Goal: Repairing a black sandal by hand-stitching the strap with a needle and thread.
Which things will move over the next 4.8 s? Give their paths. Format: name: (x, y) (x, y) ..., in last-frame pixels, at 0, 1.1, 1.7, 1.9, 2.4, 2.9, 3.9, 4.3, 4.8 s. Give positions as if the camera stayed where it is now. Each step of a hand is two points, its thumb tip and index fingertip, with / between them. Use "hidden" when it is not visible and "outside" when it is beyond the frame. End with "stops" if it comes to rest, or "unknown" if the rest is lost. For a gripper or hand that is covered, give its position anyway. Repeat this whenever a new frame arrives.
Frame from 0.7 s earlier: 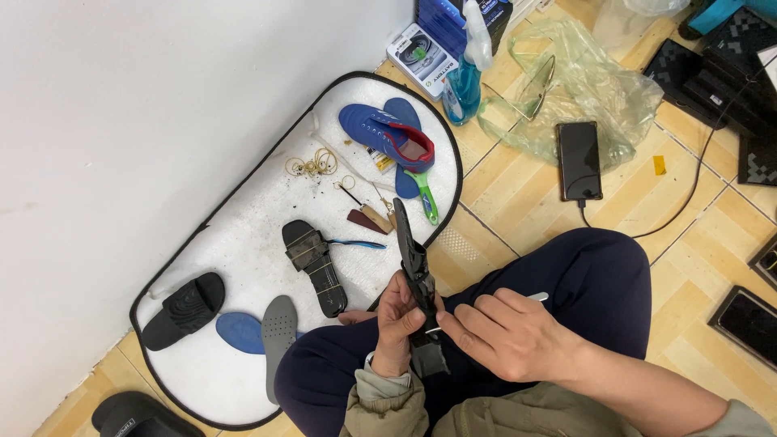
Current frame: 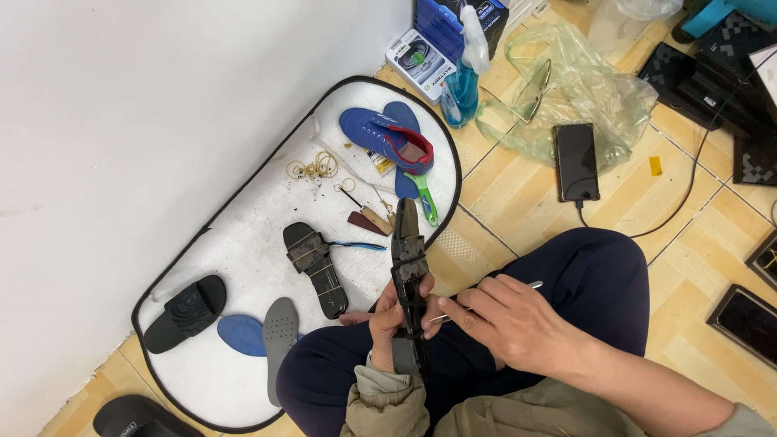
black heeled sandal with patterned strap: (409, 285) (412, 288) (403, 282) (405, 282) (404, 283) (404, 283) (404, 288) (403, 281) (443, 264)
thin metal tweezers: (486, 301) (456, 378) (457, 306) (461, 310) (462, 294) (453, 299) (462, 296) (463, 291) (476, 263)
left hand: (401, 304)/(420, 264) (415, 301)/(400, 297) (402, 300)/(396, 298) (408, 295)/(398, 300) (415, 303)/(398, 300) (416, 300)/(396, 298) (409, 308)/(399, 315) (408, 301)/(400, 306) (413, 300)/(400, 289)
right hand: (471, 310)/(442, 298) (461, 380)/(450, 381) (433, 313)/(444, 316) (439, 319)/(457, 326) (436, 300)/(435, 301) (445, 290)/(433, 302) (436, 307)/(443, 308) (439, 302)/(439, 296) (461, 272)/(458, 278)

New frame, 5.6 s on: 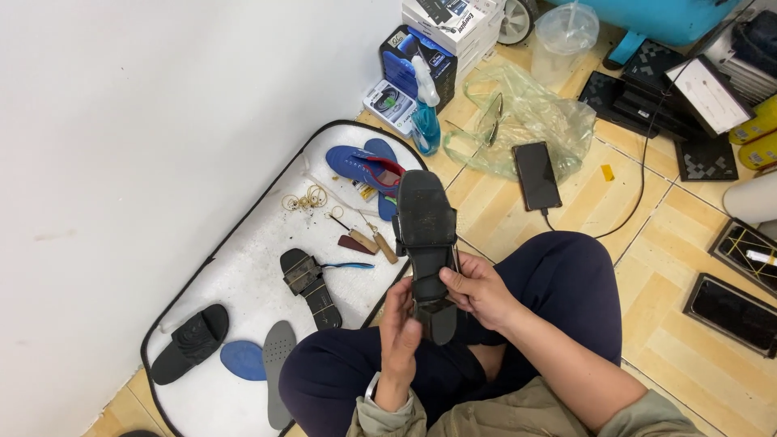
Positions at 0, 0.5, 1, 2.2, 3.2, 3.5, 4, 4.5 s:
black heeled sandal with patterned strap: (429, 255) (410, 242) (378, 219) (372, 229) (367, 216) (367, 203) (390, 205) (390, 224)
thin metal tweezers: (458, 262) (438, 243) (417, 224) (420, 221) (421, 224) (427, 212) hidden hidden
left hand: (414, 321)/(415, 279) (426, 288)/(402, 264) (376, 246)/(398, 240) (359, 251)/(400, 238) (342, 247)/(395, 222) (375, 234)/(386, 207) (413, 229)/(377, 208) (388, 230)/(391, 246)
right hand: (443, 271)/(439, 274) (439, 257)/(424, 265) (400, 234)/(388, 220) (397, 226)/(397, 230) (404, 228)/(412, 234) (410, 214)/(411, 219) (405, 219)/(427, 226) (412, 226)/(420, 237)

